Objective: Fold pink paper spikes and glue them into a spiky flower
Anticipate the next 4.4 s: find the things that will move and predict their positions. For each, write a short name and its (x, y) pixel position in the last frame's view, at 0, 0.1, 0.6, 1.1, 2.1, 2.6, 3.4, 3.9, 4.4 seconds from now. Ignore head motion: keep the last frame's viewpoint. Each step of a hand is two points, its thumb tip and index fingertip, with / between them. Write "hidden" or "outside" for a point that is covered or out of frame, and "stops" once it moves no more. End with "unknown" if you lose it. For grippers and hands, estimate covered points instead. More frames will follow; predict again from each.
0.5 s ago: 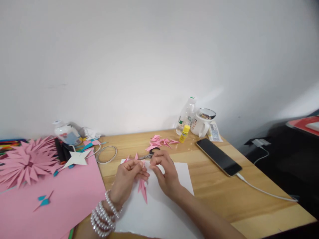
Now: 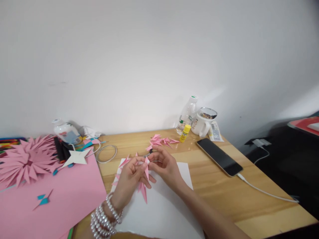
folded pink paper spike: (147, 169) (146, 168) (149, 164) (148, 167) hidden hidden (121, 147) (124, 148) (124, 151)
right hand: (149, 164)/(153, 149) (150, 164)/(153, 148) (151, 161)/(155, 150) (152, 162)/(156, 146) (175, 140)/(174, 141) (175, 142)/(176, 144) (154, 153)/(156, 155) (148, 160)/(151, 161) (145, 170)/(144, 162)

